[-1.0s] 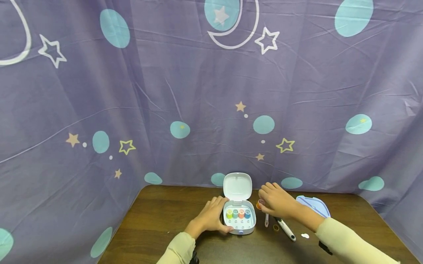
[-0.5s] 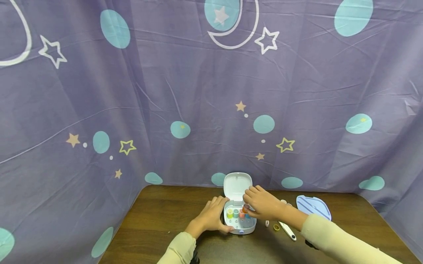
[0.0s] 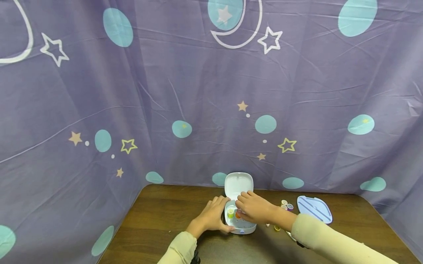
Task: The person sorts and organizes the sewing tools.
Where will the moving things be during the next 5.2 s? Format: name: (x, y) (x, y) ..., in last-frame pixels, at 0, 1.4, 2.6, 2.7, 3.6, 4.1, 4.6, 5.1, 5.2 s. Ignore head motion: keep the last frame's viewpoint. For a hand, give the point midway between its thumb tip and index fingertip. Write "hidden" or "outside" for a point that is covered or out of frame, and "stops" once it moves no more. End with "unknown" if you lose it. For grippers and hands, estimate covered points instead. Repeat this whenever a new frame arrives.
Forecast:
right hand: (235, 211) (227, 216) (227, 219) (227, 219) (228, 217) (240, 204) (264, 193) (283, 198) (284, 200)

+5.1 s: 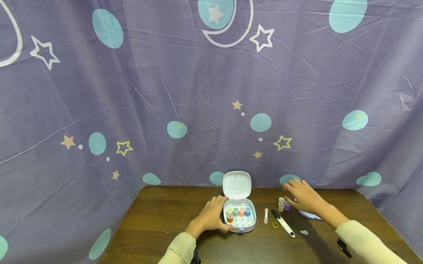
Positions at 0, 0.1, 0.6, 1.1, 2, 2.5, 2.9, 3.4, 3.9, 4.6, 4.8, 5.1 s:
right hand: (280, 195) (281, 197) (283, 203) (282, 205) (283, 207) (285, 208) (287, 210) (286, 209) (288, 208) (282, 212) (282, 212) (278, 210)

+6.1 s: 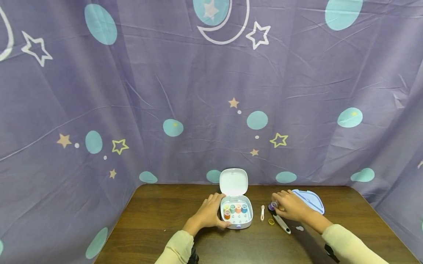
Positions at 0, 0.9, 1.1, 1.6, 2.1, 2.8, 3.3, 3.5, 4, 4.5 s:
purple thread spool: (272, 206) (266, 199) (261, 197) (252, 195) (241, 203) (235, 210) (233, 213) stops
right hand: (270, 206) (263, 199) (258, 197) (249, 195) (238, 202) (232, 209) (229, 212) stops

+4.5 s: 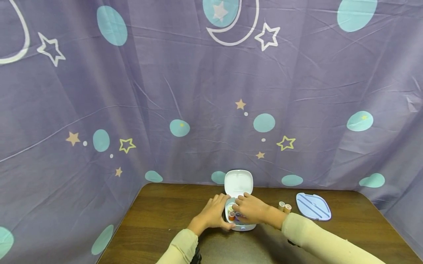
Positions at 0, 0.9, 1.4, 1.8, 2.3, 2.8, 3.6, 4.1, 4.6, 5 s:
beige thread spool: (288, 208) (288, 208) (288, 208) (288, 208) (288, 208) (288, 209) (289, 208) (288, 204) (286, 203) (280, 199)
right hand: (233, 215) (243, 201) (271, 196) (282, 203) (285, 207) (284, 208) (286, 207) (285, 203) (283, 203) (278, 199)

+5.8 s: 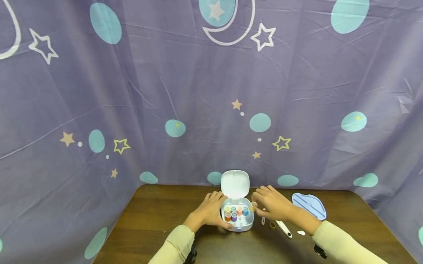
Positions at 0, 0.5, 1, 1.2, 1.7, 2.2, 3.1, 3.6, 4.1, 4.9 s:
beige thread spool: (253, 206) (245, 212) (243, 215) (243, 215) stops
right hand: (250, 205) (241, 211) (239, 213) (238, 214) (237, 215) (235, 214) (235, 214) (234, 214) (236, 215) (264, 198)

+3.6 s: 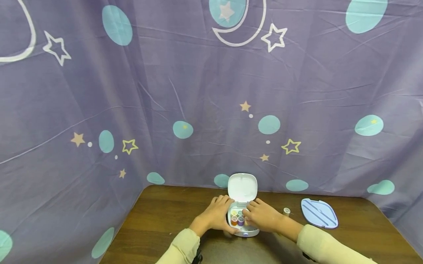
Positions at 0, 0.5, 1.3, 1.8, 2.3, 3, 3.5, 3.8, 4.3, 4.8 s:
white thread spool: (286, 211) (286, 211) (286, 211) (286, 211) (286, 213) (287, 212) (288, 211) (286, 205) (270, 202) (259, 209)
right hand: (241, 218) (243, 219) (272, 202) (283, 210) (283, 211) (282, 212) (283, 210) (282, 205) (267, 201) (256, 207)

